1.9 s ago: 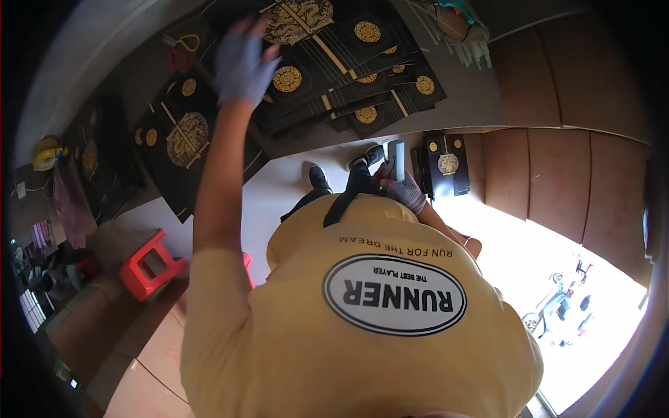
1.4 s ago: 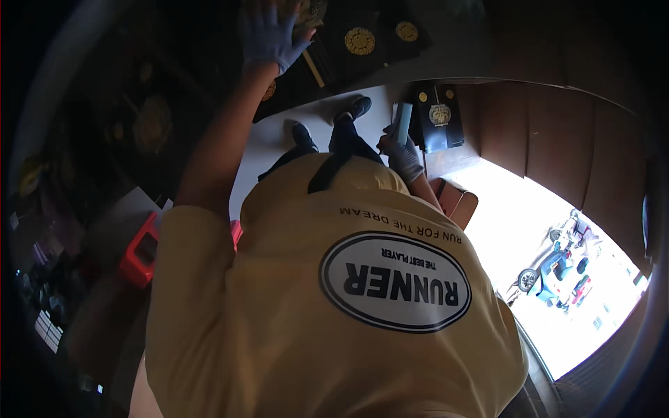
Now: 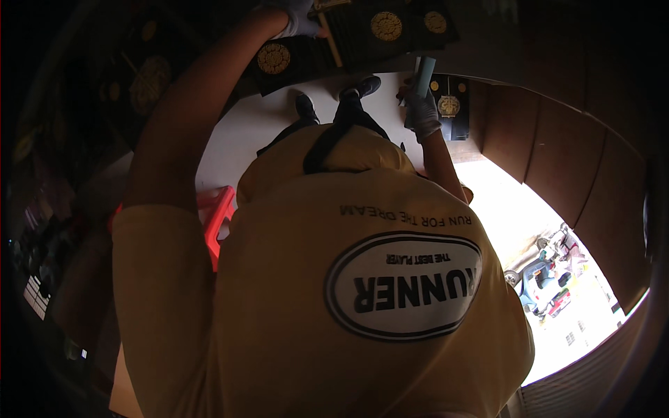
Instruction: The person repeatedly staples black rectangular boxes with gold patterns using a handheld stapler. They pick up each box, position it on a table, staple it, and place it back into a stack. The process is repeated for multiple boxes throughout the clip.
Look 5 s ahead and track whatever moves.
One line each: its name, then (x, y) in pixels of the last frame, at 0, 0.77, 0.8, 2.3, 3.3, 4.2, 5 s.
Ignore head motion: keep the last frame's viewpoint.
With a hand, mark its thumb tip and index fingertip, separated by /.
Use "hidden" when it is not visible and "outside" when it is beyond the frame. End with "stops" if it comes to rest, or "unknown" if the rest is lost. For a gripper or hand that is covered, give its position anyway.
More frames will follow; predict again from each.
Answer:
light blue handheld stapler: (422, 78) (360, 70) (360, 67) (344, 77) (447, 15) (423, 77) (397, 71)
flat black box with gold pattern: hidden hidden hidden (333, 14) outside outside (333, 6)
right hand: (398, 90)/(405, 79) (366, 86)/(384, 66) (359, 90)/(377, 69) (336, 105)/(334, 101) (430, 19)/(418, 24) (402, 92)/(405, 81) (384, 95)/(381, 93)

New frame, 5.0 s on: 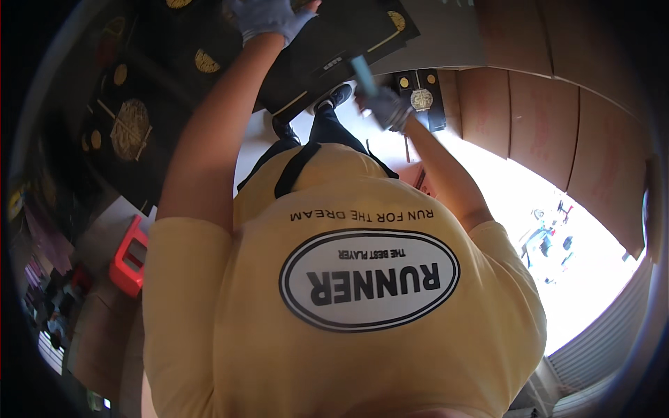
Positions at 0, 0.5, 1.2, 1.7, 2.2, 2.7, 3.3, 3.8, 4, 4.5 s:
light blue handheld stapler: (364, 75) (315, 108) (322, 110) (367, 102) (382, 108) (413, 57) (375, 54) (334, 76) (293, 91) (386, 85)
flat black box with gold pattern: (293, 23) (304, 35) (137, 94) (125, 140) stops
flat black box with gold pattern: hidden hidden outside outside outside hidden hidden (295, 8) (294, 5) outside
left hand: (316, 2)/outside (317, 0)/outside (139, 174)/(130, 172) (165, 54)/(132, 48) (290, 15)/outside unknown
right hand: (355, 101)/(352, 100) (310, 132)/(315, 125) (323, 132)/(325, 108) (351, 124)/(352, 114) (364, 127)/(363, 119) (390, 72)/(391, 65) (364, 71)/(370, 69) (324, 103)/(323, 98) (285, 116)/(294, 116) (364, 95)/(349, 89)

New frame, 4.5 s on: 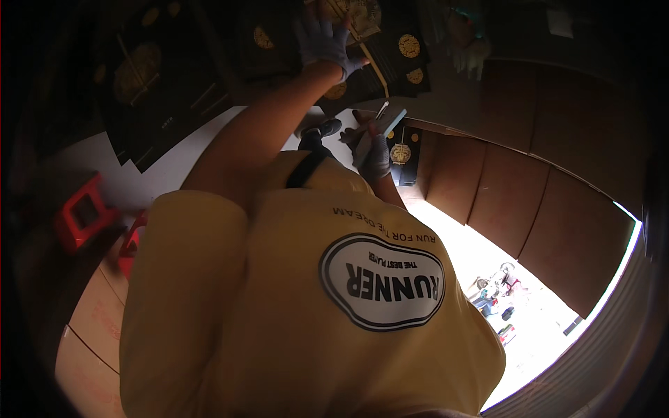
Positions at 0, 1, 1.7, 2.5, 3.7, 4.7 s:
light blue handheld stapler: (392, 122) (360, 125) (337, 110) (334, 111) (324, 114) outside
flat black box with gold pattern: (350, 21) (295, 19) (297, 47) (333, 31) outside (156, 62)
left hand: (362, 52)/(348, 14) (354, 26)/outside (355, 23)/outside (357, 26)/outside (282, 65)/(265, 62) (198, 181)/(179, 186)
right hand: (372, 124)/(359, 116) (342, 136)/(343, 126) (319, 120)/(320, 120) (318, 130)/(318, 123) (312, 135)/(310, 114) outside

